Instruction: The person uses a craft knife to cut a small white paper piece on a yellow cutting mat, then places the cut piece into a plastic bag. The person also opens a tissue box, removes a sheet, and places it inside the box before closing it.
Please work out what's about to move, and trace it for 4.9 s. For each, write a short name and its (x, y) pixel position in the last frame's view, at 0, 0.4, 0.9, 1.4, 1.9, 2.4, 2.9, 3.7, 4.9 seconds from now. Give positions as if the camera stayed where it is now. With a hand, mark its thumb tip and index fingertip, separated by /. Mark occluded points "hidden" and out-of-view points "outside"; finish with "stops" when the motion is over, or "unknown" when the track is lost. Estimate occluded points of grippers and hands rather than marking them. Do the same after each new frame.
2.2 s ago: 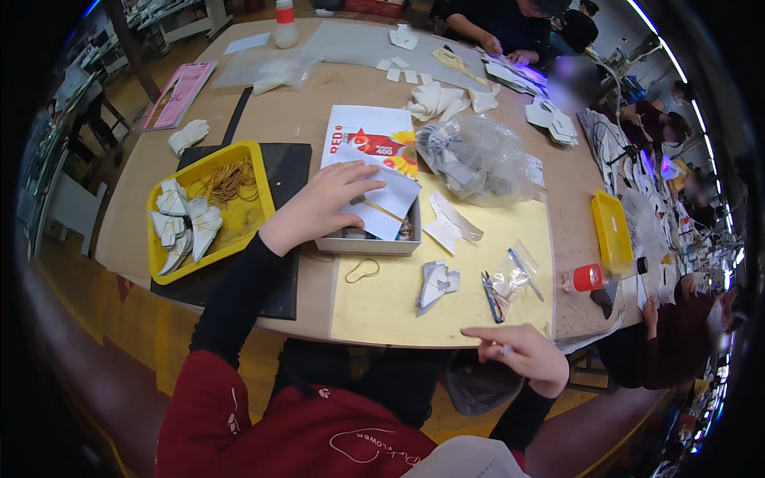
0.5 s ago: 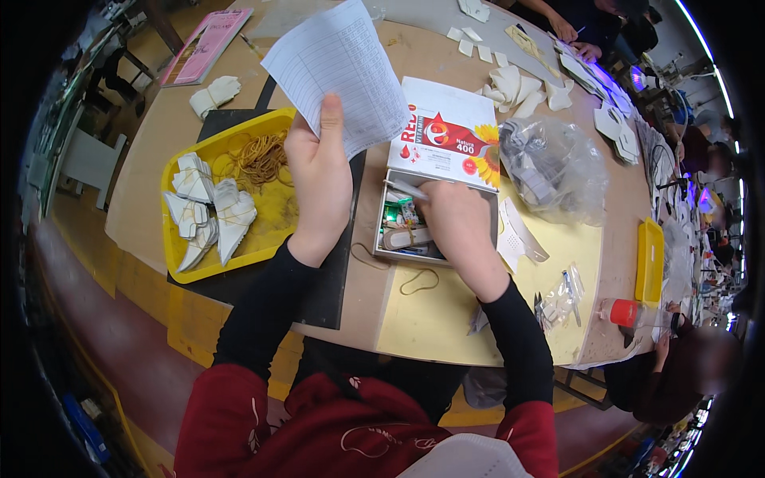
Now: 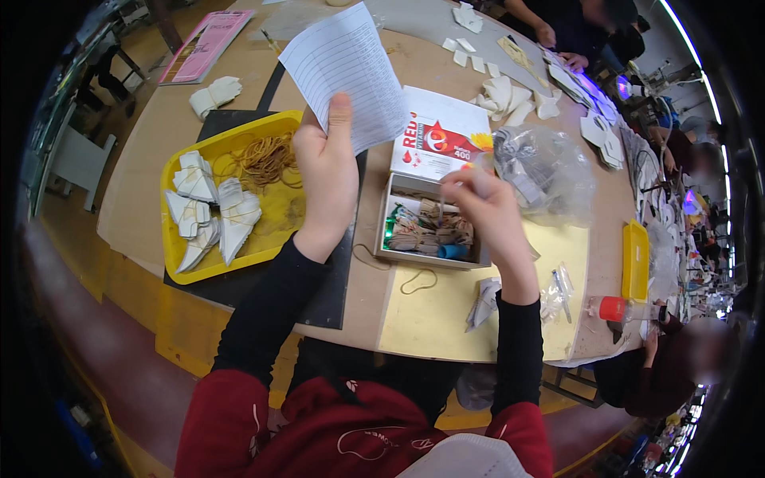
folded white paper with yellow pen attached: (344, 78) (470, 212) (457, 229) stops
bunch of clear pen refills: (476, 180) (555, 205) (554, 219) (528, 206) (499, 191) (469, 177) (471, 185) (489, 230) (360, 101)
left hand: (344, 94)/(353, 91) (429, 222)/(458, 203) (470, 228)/(483, 202) (441, 199)/(438, 201) (434, 201)/(439, 193) (449, 227)/(455, 236) (451, 224)/(457, 224) (469, 253)/(475, 251) (379, 109)/(403, 114)
right hand: (449, 185)/(441, 186) (566, 194)/(556, 187) (564, 203)/(549, 181) (537, 179)/(512, 146) (560, 195)/(537, 156) (446, 188)/(419, 183) (471, 195)/(453, 200) (504, 230)/(489, 211) (483, 213)/(482, 196)

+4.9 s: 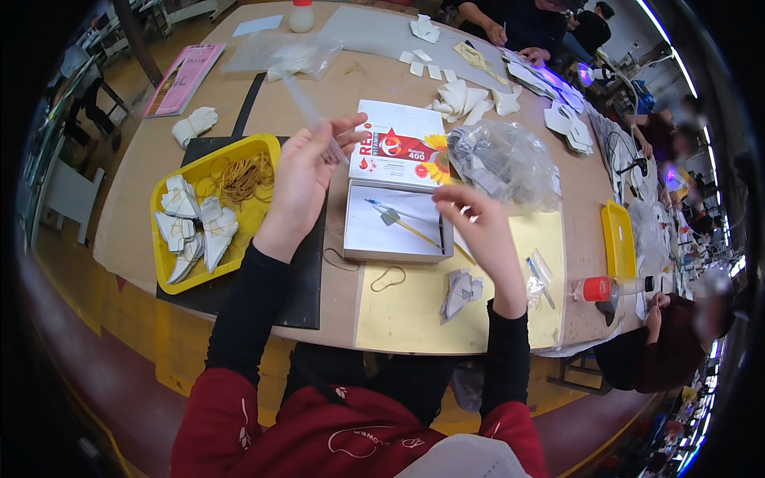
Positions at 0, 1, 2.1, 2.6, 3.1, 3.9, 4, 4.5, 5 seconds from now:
red and white cardboard box with sunflower print: (399, 215) (402, 207) (389, 221) (389, 221) (380, 218) (369, 132) (371, 129) (382, 114) (382, 114)
bunch of clear pen refills: (313, 117) (317, 137) (284, 147) (330, 126) (264, 111) (261, 285) (259, 277) (268, 251) (260, 266)
left hand: (330, 123)/(352, 124) (329, 135)/(343, 136) (288, 132)/(297, 135) (344, 129)/(362, 125) (279, 104)/(292, 107) (260, 280)/(258, 289) (257, 274)/(254, 281) (263, 259)/(262, 260) (255, 269)/(254, 272)
right hand: (440, 207)/(439, 192) (517, 163)/(484, 149) (412, 94)/(409, 91) (355, 109)/(355, 113) (404, 255)/(371, 199) (410, 162)/(403, 131) (452, 227)/(448, 201) (479, 304)/(490, 286) (481, 313)/(489, 305)

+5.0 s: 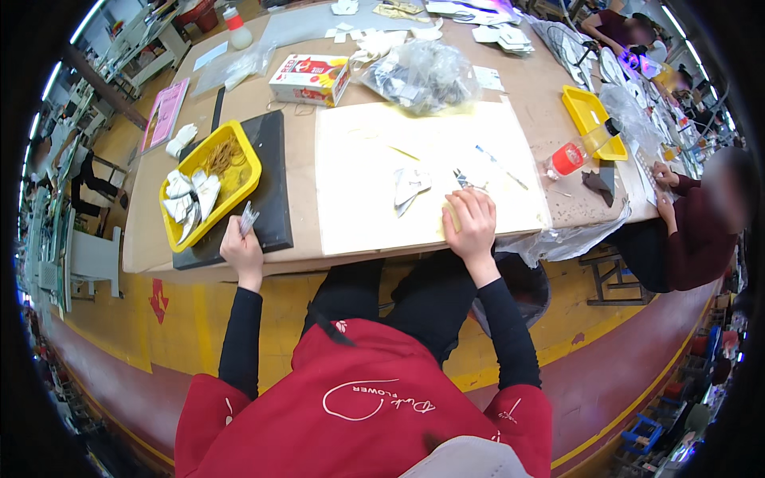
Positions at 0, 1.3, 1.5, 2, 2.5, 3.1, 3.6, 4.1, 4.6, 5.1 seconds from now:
bunch of clear pen refills: (247, 220) (243, 263) (248, 262) (328, 287) (256, 316) (154, 307) (221, 150) (319, 50) (301, 84) (313, 66)
thin blue and clear pen: (502, 167) (522, 183) (533, 197) (559, 252) (512, 315) hidden hidden hidden hidden hidden
left hand: (244, 224)/(244, 226) (239, 253)/(241, 265) (243, 254)/(243, 263) (322, 292)/(318, 303) (259, 319)/(267, 340) (157, 309)/(167, 323) (224, 150)/(226, 172) (324, 48)/(326, 64) (306, 87)/(305, 92) (311, 71)/(304, 72)
right hand: (447, 208)/(451, 198) (527, 206)/(531, 205) (526, 216)/(532, 213) (561, 272)/(559, 261) (519, 328)/(503, 336) (381, 392)/(369, 374) (385, 392)/(382, 362) (476, 312)/(492, 297) (495, 292)/(499, 299) (495, 276)/(500, 285)

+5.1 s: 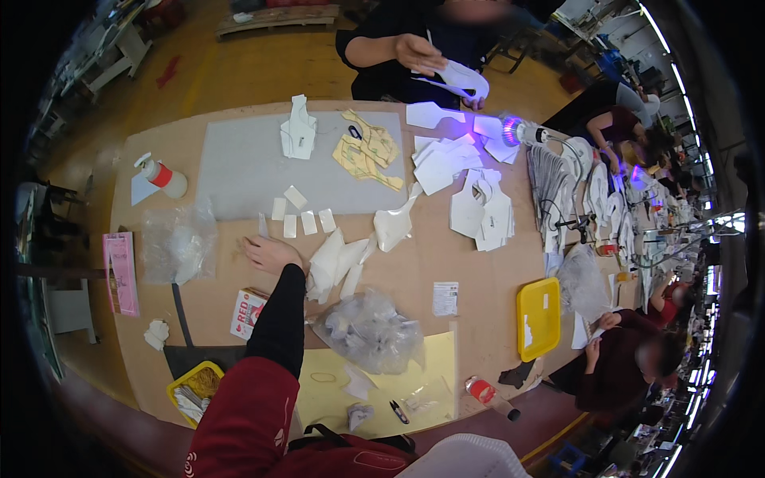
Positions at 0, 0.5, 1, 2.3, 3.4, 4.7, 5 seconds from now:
bunch of clear pen refills: (263, 227) (265, 223) (262, 225) (249, 237) (239, 213) hidden (327, 297)
thin blue and clear pen: hidden hidden hidden hidden (621, 396) hidden (482, 461)
left hand: (261, 237)/(254, 236) (263, 235)/(257, 235) (260, 234)/(254, 234) (251, 247)/(242, 245) (242, 224)/(235, 225) (312, 335)/(311, 347) (334, 294)/(331, 306)
right hand: (414, 432)/(418, 430) (412, 438)/(417, 435) (410, 446)/(414, 443) (443, 137)/(455, 126) (641, 422)/(632, 427) outside (481, 474)/(481, 464)

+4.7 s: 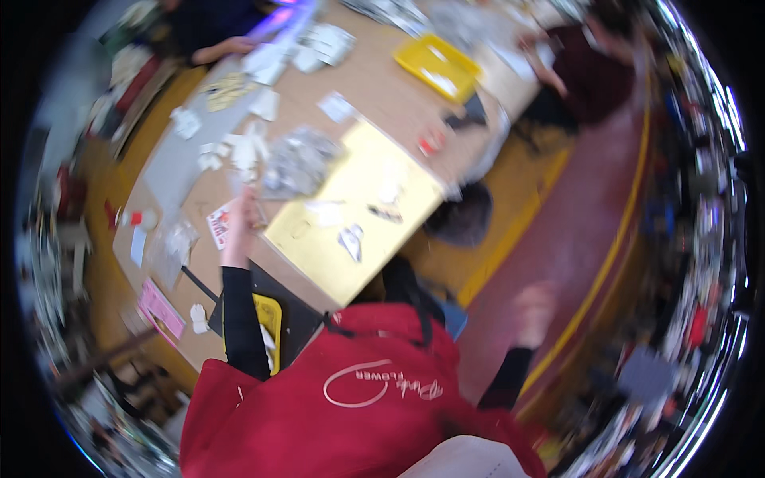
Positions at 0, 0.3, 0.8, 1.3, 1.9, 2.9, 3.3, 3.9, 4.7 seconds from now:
bunch of clear pen refills: hidden (245, 166) (300, 125) (310, 133) (309, 130) (310, 133) (309, 135) (304, 129) (292, 341)
thin blue and clear pen: hidden (503, 208) (300, 24) (282, 36) (286, 26) (296, 22) (294, 18) (308, 35) hidden
left hand: (244, 189)/(251, 199) (245, 159)/(255, 171) (297, 127)/(294, 133) (303, 131)/(298, 136) (303, 127)/(297, 133) (302, 132)/(297, 135) (301, 134)/(296, 136) (302, 127)/(300, 132) (295, 332)/(312, 332)
right hand: (554, 303)/(555, 296) (513, 221)/(507, 214) (296, 25)/(293, 29) (283, 36)/(281, 35) (283, 30)/(284, 29) (292, 27)/(294, 25) (293, 23)/(294, 20) (306, 37)/(305, 30) (349, 208)/(346, 193)

